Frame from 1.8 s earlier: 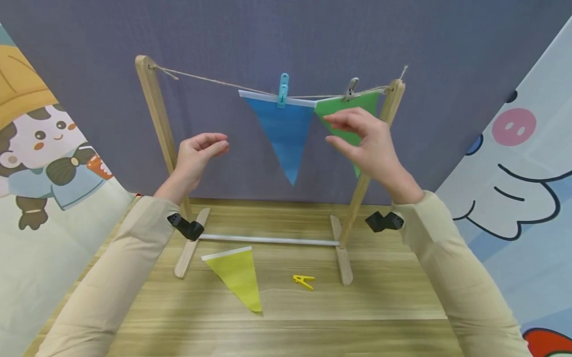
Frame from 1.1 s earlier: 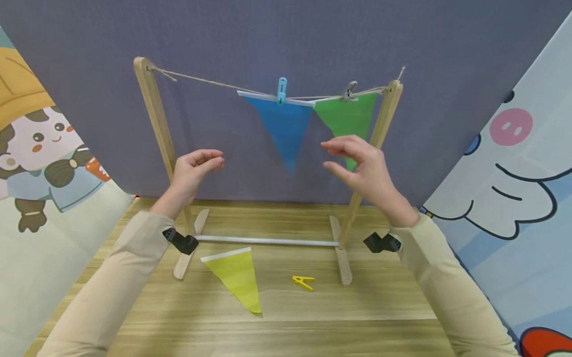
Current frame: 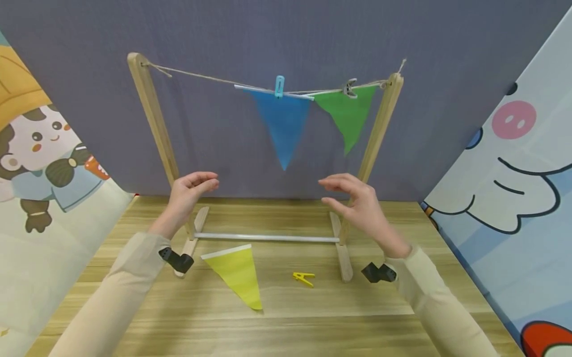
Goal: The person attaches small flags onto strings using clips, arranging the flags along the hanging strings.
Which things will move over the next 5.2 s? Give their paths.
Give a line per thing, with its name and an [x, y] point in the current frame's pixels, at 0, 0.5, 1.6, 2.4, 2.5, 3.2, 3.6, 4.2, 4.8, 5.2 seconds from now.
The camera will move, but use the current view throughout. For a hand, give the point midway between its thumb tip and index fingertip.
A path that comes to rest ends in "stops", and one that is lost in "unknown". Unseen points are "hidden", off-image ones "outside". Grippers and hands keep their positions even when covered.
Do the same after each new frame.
yellow clothespin: [303, 278] [303, 278] [303, 278] [303, 278] [303, 278] [303, 278] [304, 276] [303, 275] [305, 273] [306, 259]
left hand: [218, 179] [215, 193] [214, 222] [215, 240] [214, 242] [210, 253] [209, 257] [209, 258] [211, 257] [215, 249]
right hand: [325, 193] [321, 211] [317, 241] [312, 263] [312, 266] [314, 277] [313, 281] [310, 283] [313, 281] [314, 267]

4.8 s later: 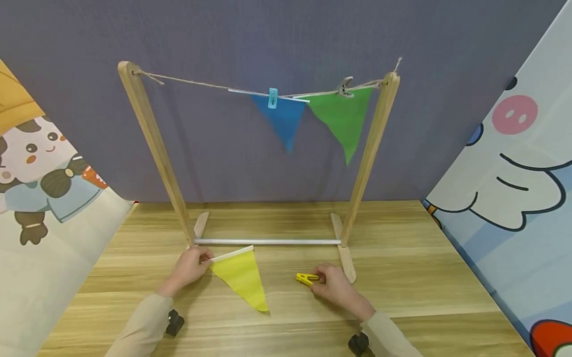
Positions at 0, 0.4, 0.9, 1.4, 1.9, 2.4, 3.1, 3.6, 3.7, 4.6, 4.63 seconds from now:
yellow triangular flag: [242, 274] [243, 271] [236, 263] [238, 253] [237, 231] [237, 214] [234, 190] [234, 179] [235, 175] [226, 140] [226, 138]
yellow clothespin: [307, 279] [307, 264] [305, 250] [306, 235] [301, 222] [296, 209] [292, 189] [286, 175] [284, 172] [269, 153] [268, 152]
left hand: [211, 263] [215, 256] [212, 243] [213, 235] [208, 214] [206, 198] [201, 172] [199, 155] [198, 152] [188, 113] [187, 112]
right hand: [315, 285] [316, 271] [313, 257] [315, 241] [312, 226] [307, 213] [303, 193] [297, 179] [295, 176] [283, 155] [282, 154]

